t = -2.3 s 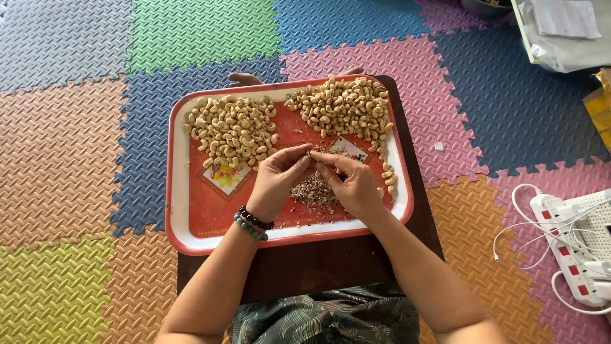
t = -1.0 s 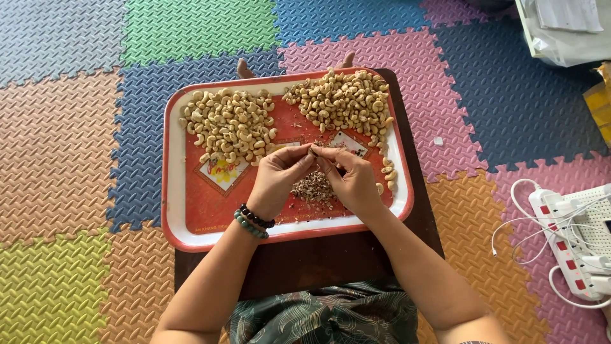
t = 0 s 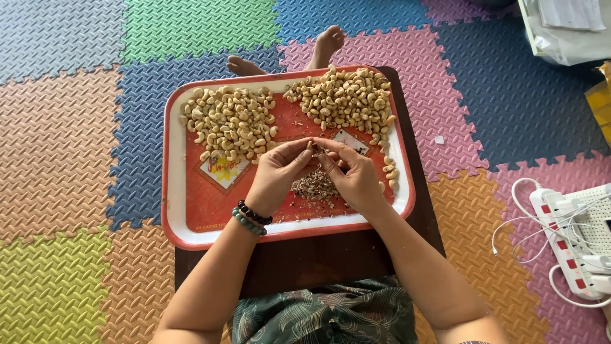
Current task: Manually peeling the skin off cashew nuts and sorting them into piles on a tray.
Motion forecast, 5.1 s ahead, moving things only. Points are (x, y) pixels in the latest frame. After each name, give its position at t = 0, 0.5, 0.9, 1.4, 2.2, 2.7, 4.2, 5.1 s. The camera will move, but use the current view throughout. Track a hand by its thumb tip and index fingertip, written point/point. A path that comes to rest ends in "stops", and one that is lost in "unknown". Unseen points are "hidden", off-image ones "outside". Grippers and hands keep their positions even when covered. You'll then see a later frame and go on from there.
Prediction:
small black-handled peeling knife: (339, 163) (340, 163) (342, 160) (339, 160) (340, 163) (339, 163) (410, 160) (370, 142)
pile of pale peeled cashews: (230, 121) (230, 121) (230, 121) (230, 121) (230, 121) (230, 121) (227, 116) (212, 115)
left hand: (307, 153)/(309, 140) (308, 151)/(311, 140) (304, 149)/(308, 138) (305, 146)/(306, 136) (303, 148)/(305, 139) (302, 147)/(304, 140) (255, 138)/(247, 117) (269, 119)/(262, 100)
right hand: (318, 156)/(312, 139) (317, 154)/(311, 139) (321, 153)/(314, 143) (319, 154)/(314, 139) (319, 155)/(311, 144) (316, 153)/(310, 138) (381, 151)/(381, 119) (349, 149)/(355, 116)

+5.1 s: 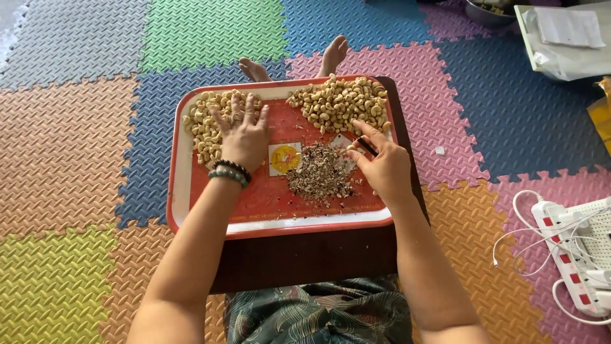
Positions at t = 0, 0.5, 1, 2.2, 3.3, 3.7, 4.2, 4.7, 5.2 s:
small black-handled peeling knife: (368, 148) (348, 156) (335, 166) stops
cashew nut: (351, 148) (323, 147) (307, 145) (310, 151) stops
left hand: (273, 126)/(267, 109) (312, 150)/(318, 141) (302, 147)/(306, 139) (306, 158)/(309, 145) (303, 156)/(305, 141) (305, 157)/(308, 144) (301, 155)/(310, 145) stops
right hand: (349, 155)/(354, 123) (326, 152)/(341, 120) (314, 160)/(309, 144) (316, 158)/(312, 151) (314, 162)/(310, 150) (310, 161)/(308, 155) (318, 156)/(314, 147) (313, 161)/(311, 148) (318, 159)/(313, 147)

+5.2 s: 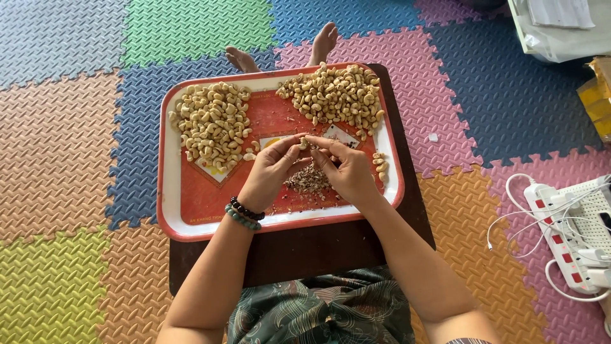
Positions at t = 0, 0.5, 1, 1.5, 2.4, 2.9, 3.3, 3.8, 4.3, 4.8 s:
left hand: (293, 148)/(302, 135) (295, 149)/(303, 136) (297, 148)/(295, 128) (296, 147)/(296, 130) (297, 147)/(297, 129) (300, 150)/(300, 139) (297, 147)/(294, 141) (298, 148)/(295, 133) (304, 153)/(301, 134) (305, 154)/(301, 141)

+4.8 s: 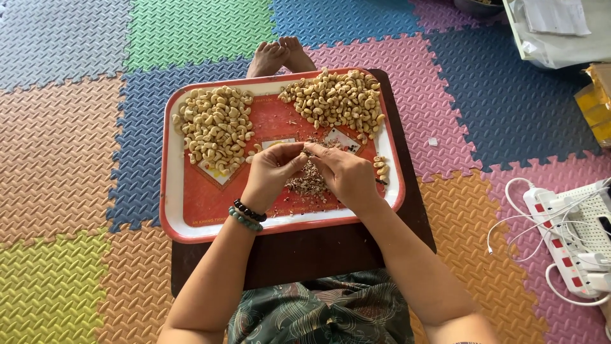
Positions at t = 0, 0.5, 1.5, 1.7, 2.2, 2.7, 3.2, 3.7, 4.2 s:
small black-handled peeling knife: (344, 168) (333, 165) (345, 170) (382, 181) (385, 177) (336, 162) (333, 163) (379, 184) (332, 164)
right hand: (310, 158)/(305, 143) (310, 160)/(309, 144) (310, 160)/(304, 143) (315, 160)/(304, 145) (326, 158)/(308, 145) (315, 154)/(309, 140) (309, 157)/(304, 143) (315, 155)/(307, 147) (309, 156)/(304, 142)

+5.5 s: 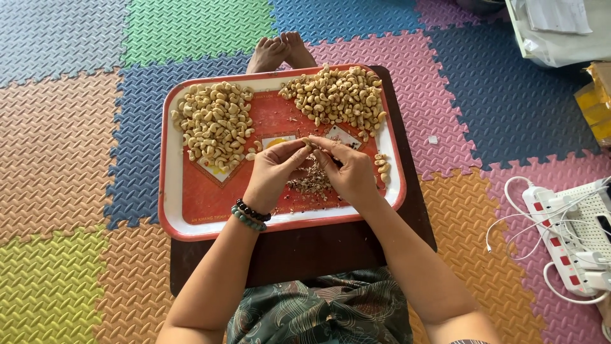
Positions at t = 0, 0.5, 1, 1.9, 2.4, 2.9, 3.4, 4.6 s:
small black-handled peeling knife: (334, 160) (336, 165) (337, 161) (335, 163) (339, 162) (374, 142) (394, 153) (337, 160)
cashew nut: (306, 141) (307, 143) (308, 144) (307, 144) (309, 147) (292, 143) hidden hidden
left hand: (304, 149)/(304, 140) (305, 151)/(305, 143) (304, 150)/(305, 143) (301, 148)/(303, 138) (302, 150)/(305, 139) (282, 139)/(290, 133) (261, 129)/(260, 122) (300, 145)/(302, 136)
right hand: (312, 151)/(307, 138) (313, 152)/(307, 144) (314, 152)/(311, 139) (314, 155)/(308, 142) (317, 150)/(310, 142) (354, 129)/(356, 104) (387, 159)/(379, 132) (311, 150)/(305, 135)

